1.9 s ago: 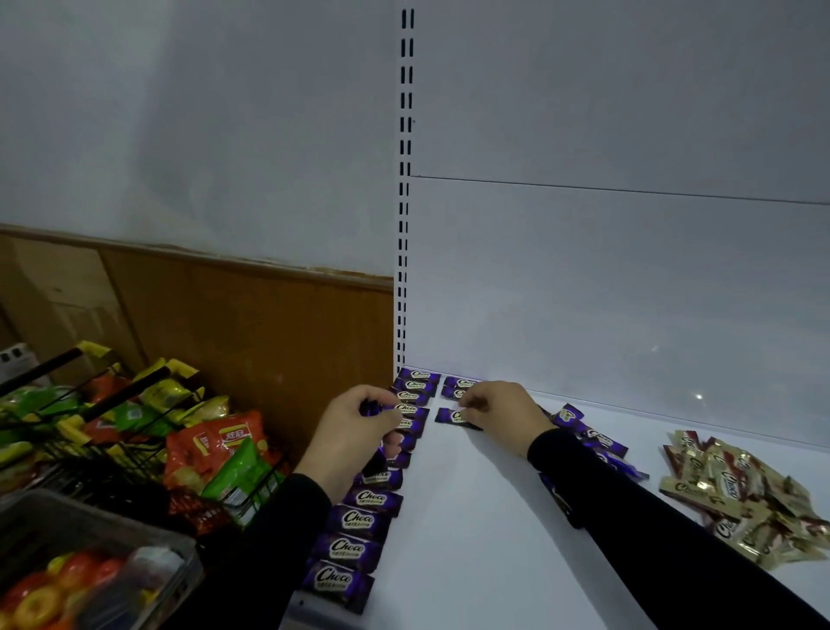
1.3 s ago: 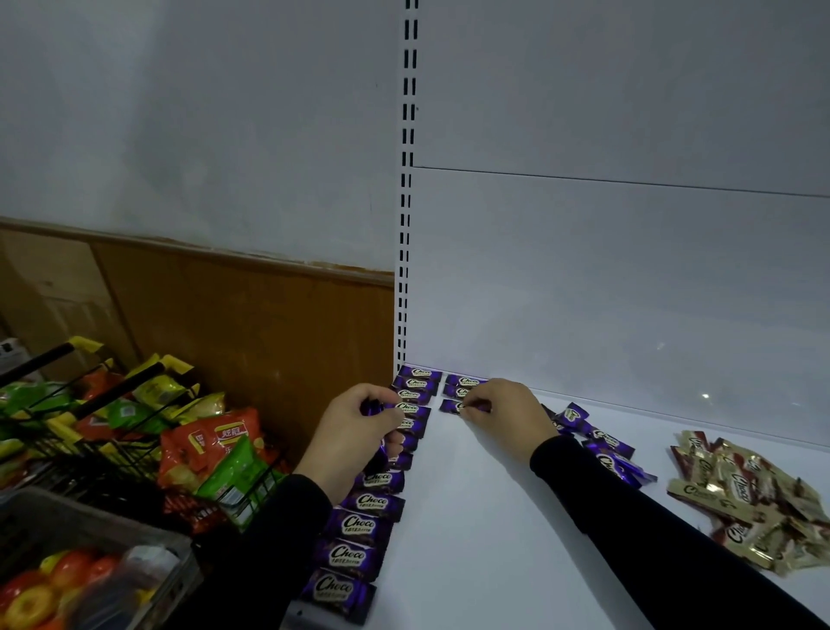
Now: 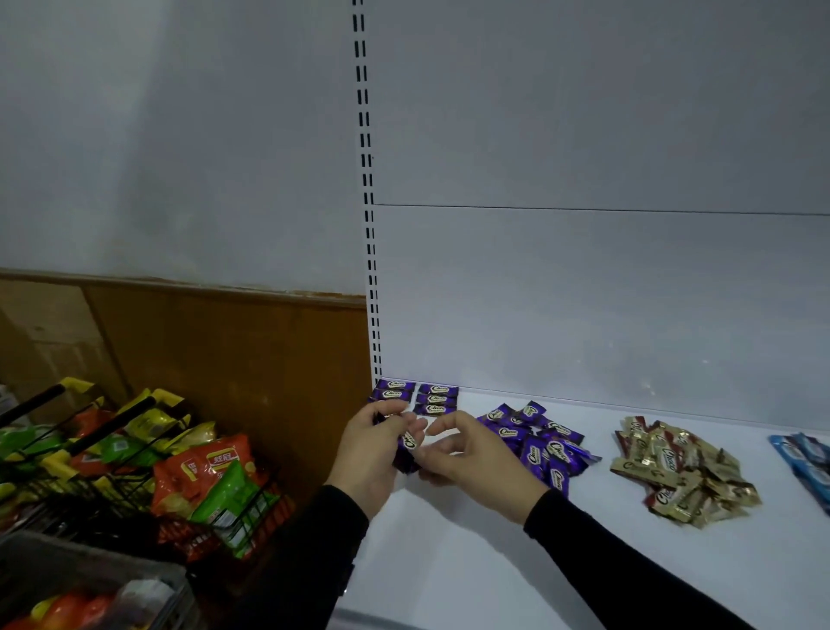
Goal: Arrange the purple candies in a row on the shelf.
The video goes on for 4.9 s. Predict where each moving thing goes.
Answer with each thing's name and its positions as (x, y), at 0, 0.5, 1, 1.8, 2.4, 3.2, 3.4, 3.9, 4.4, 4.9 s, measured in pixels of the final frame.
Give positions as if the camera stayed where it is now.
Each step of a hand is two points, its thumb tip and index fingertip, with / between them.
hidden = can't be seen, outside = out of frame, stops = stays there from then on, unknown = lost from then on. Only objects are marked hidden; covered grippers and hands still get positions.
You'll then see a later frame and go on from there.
purple Choco candy: (409, 446) (441, 466) (441, 485) (443, 446) (427, 422) stops
purple Choco candy: hidden hidden hidden hidden hidden (398, 453) (410, 446) (439, 439) (441, 467) (430, 447)
purple Choco candy: hidden hidden hidden hidden hidden hidden (406, 471) (396, 461) (378, 450) (372, 450)
left hand: (407, 421)/(410, 408) (386, 413)/(383, 409) (379, 447)/(377, 414) (373, 442)/(365, 411) (374, 436)/(358, 407) (399, 428)/(398, 429) (397, 431)/(407, 432) (393, 435)/(395, 426) (377, 435)/(375, 415) (371, 438)/(370, 418)
right hand: (413, 451)/(428, 436) (454, 460)/(456, 470) (454, 471)/(417, 468) (446, 444)/(447, 448) (443, 421)/(452, 434) (397, 454)/(405, 431) (422, 449)/(424, 437) (446, 445)/(438, 439) (460, 460)/(436, 446) (443, 447)/(446, 461)

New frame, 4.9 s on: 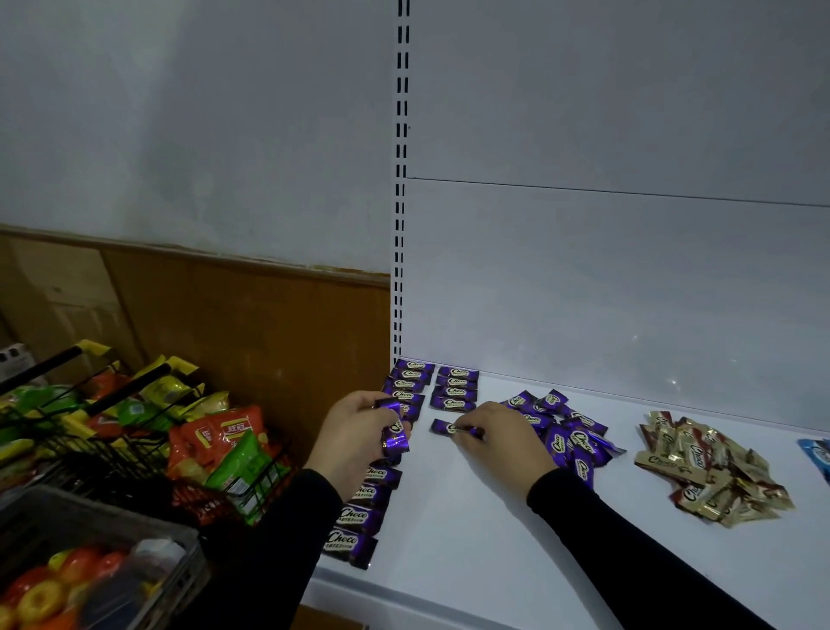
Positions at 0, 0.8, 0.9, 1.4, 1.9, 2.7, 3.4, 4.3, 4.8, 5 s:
purple Choco candy: (453, 429) (440, 415) (441, 416) stops
purple Choco candy: (394, 429) (399, 430) (412, 433) (451, 436) (461, 442) (450, 437) (449, 434) (460, 437) stops
left hand: (394, 416)/(393, 397) (406, 423)/(398, 400) (420, 427)/(411, 408) (432, 418)/(443, 433) (446, 450)/(451, 421) (419, 453)/(400, 408) (421, 446)/(402, 405) (482, 469)/(461, 426) (508, 448)/(496, 406) (553, 429)/(538, 395)
right hand: (464, 430)/(467, 444) (440, 409)/(436, 406) (432, 407)/(427, 402) (466, 424)/(460, 411) (459, 455)/(464, 444) (456, 436)/(451, 438) (457, 428)/(456, 425) (555, 430)/(551, 424) (566, 443)/(569, 408) (574, 463)/(582, 420)

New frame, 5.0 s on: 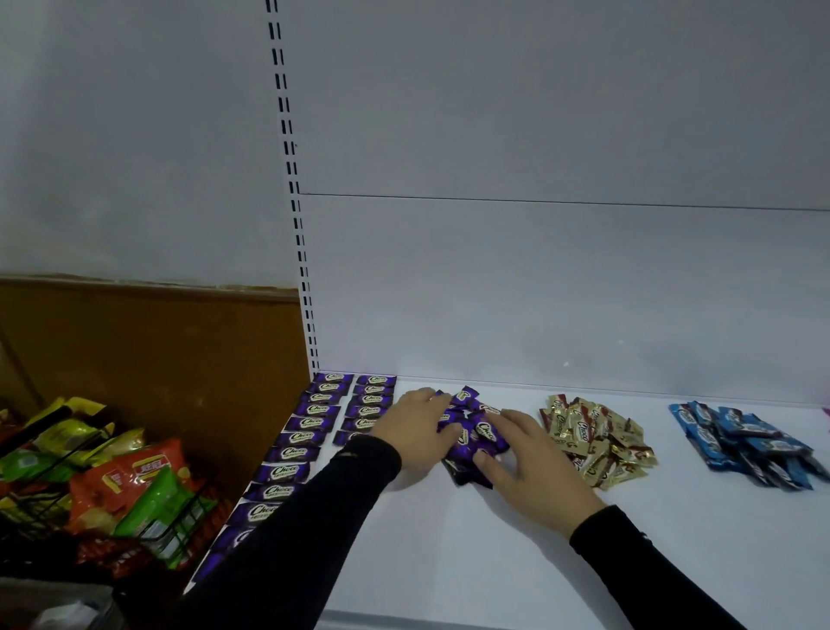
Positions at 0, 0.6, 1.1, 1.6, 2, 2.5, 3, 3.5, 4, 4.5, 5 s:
pile of purple candies: (468, 431) (490, 445) (488, 458) (489, 454) (490, 448) (488, 444) (479, 443) stops
purple Choco candy: hidden hidden hidden hidden hidden hidden (494, 489) (474, 488) (361, 483) (352, 469) (351, 456)
purple Choco candy: hidden hidden hidden hidden hidden hidden (425, 455) (394, 442) (266, 423) (236, 424) (241, 429)
purple Choco candy: hidden hidden hidden hidden hidden hidden (399, 455) (360, 449) (232, 441) (203, 445) (207, 448)
left hand: (459, 423)/(448, 393) (479, 428)/(474, 443) (494, 466)/(451, 441) (501, 496)/(469, 447) (479, 494)/(459, 457) (456, 470)/(451, 457) (430, 475)/(426, 465) (395, 444)/(396, 450) (272, 424)/(277, 425) (240, 423)/(243, 424) (246, 431)/(248, 430)
right hand: (475, 452)/(484, 412) (487, 474)/(487, 437) (500, 481)/(498, 458) (522, 455)/(509, 444) (507, 481)/(489, 486) (488, 485)/(481, 480) (475, 504)/(489, 489) (465, 494)/(449, 465) (368, 474)/(368, 477) (359, 467)/(354, 476) (360, 456)/(354, 466)

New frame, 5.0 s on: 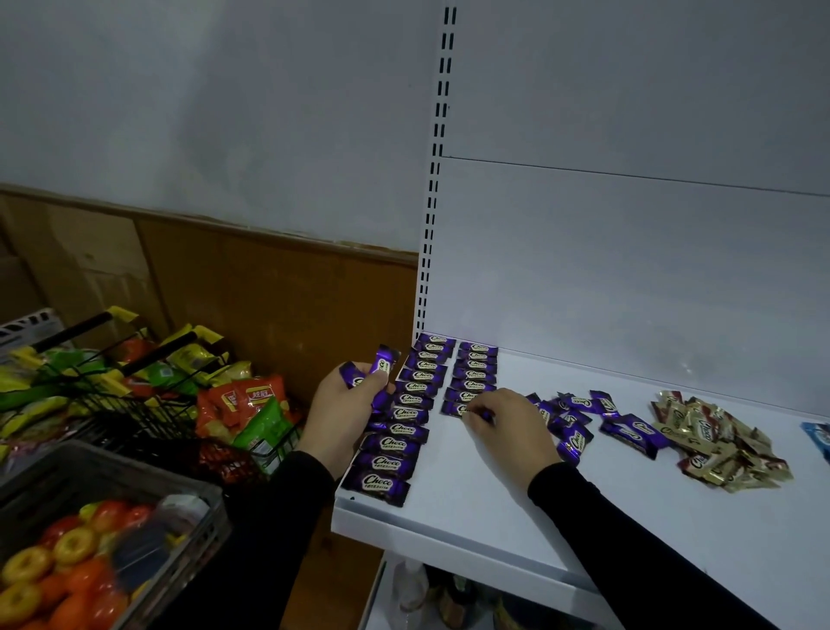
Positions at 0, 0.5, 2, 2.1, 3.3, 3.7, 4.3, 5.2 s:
purple Choco candy: (383, 366) (413, 387) (459, 427) stops
purple Choco candy: (353, 378) (383, 390) (371, 398) (368, 398) (415, 421) (441, 441) (467, 447) (463, 424)
left hand: (385, 369)/(387, 368) (417, 390)/(419, 389) (406, 397)/(409, 396) (404, 398)/(407, 396) (456, 429)/(453, 407) (475, 460)/(465, 411) (441, 414)/(450, 417) (444, 408)/(448, 417)
right hand: (473, 412)/(466, 420) (461, 393)/(459, 399) (471, 428)/(464, 436) (470, 426)/(463, 433) (450, 393)/(448, 390) (445, 418)/(441, 423) (455, 415)/(450, 418) (464, 432)/(459, 410)

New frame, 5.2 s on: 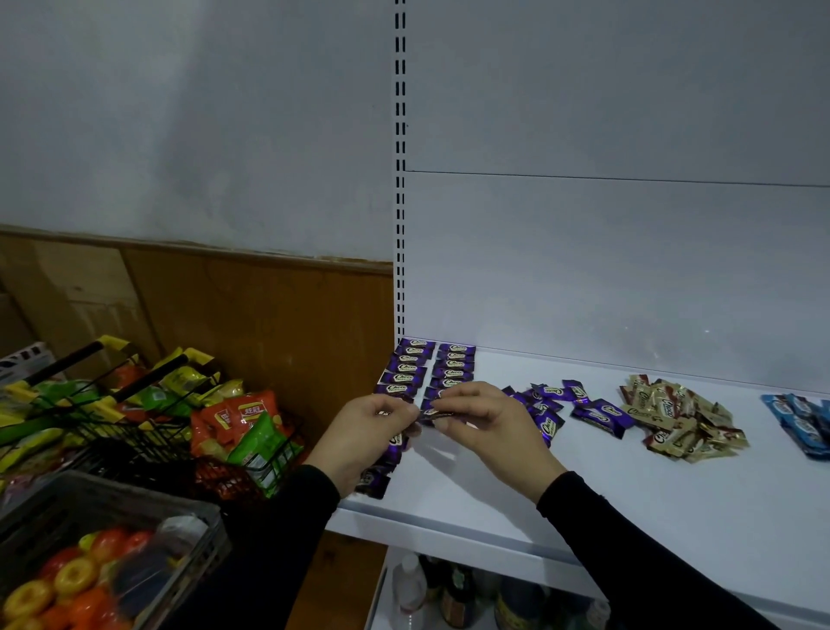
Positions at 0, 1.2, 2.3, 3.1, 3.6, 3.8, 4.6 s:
purple Choco candy: (433, 416) (438, 439) hidden (437, 436) stops
purple Choco candy: hidden hidden (441, 444) (464, 459) (449, 468) (437, 464) (430, 451)
purple Choco candy: hidden hidden hidden (385, 467) (367, 459) stops
left hand: (417, 403)/(421, 412) (388, 402)/(390, 396) (438, 403)/(446, 395) (386, 413)/(398, 405) (365, 410)/(377, 402) (362, 408)/(374, 402) (359, 411)/(371, 407)
right hand: (436, 424)/(430, 404) (441, 436)/(437, 437) (446, 447)/(453, 424) (469, 452)/(462, 443) (466, 464)/(463, 467) (450, 466)/(444, 465) (437, 449)/(434, 447)

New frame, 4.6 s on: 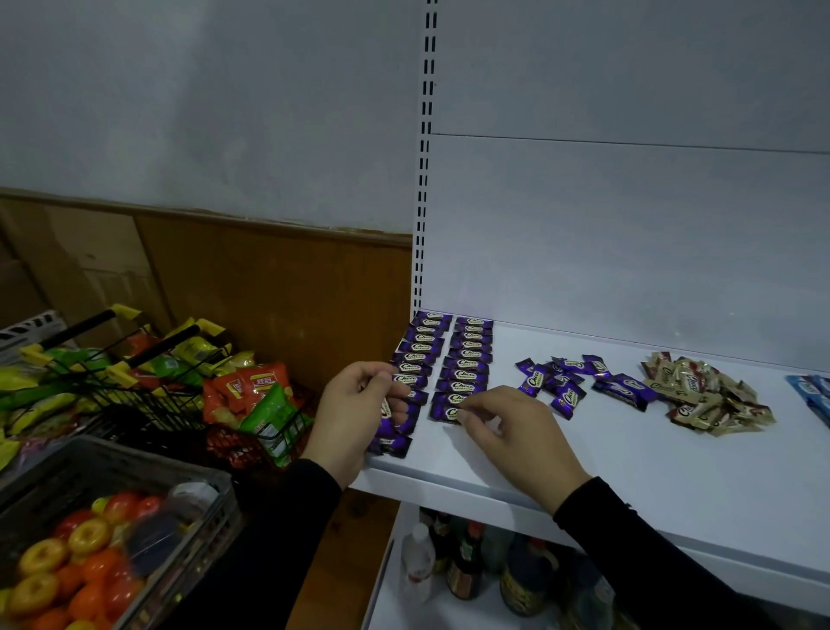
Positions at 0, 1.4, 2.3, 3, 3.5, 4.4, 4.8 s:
purple Choco candy: (385, 416) (465, 419) (449, 431) stops
purple Choco candy: hidden hidden hidden (443, 412) (469, 412) (463, 433) (465, 414)
left hand: (382, 371)/(395, 367) (462, 385)/(455, 393) (381, 375)/(392, 377) (429, 388)/(445, 382) (456, 411)/(468, 398) (469, 411)/(473, 392) (448, 405)/(455, 398)
right hand: (461, 411)/(457, 410) (466, 432)/(475, 411) (455, 430)/(451, 424) (458, 425)/(458, 421) (486, 404)/(484, 407) (470, 413)/(475, 377) (461, 432)/(466, 404)

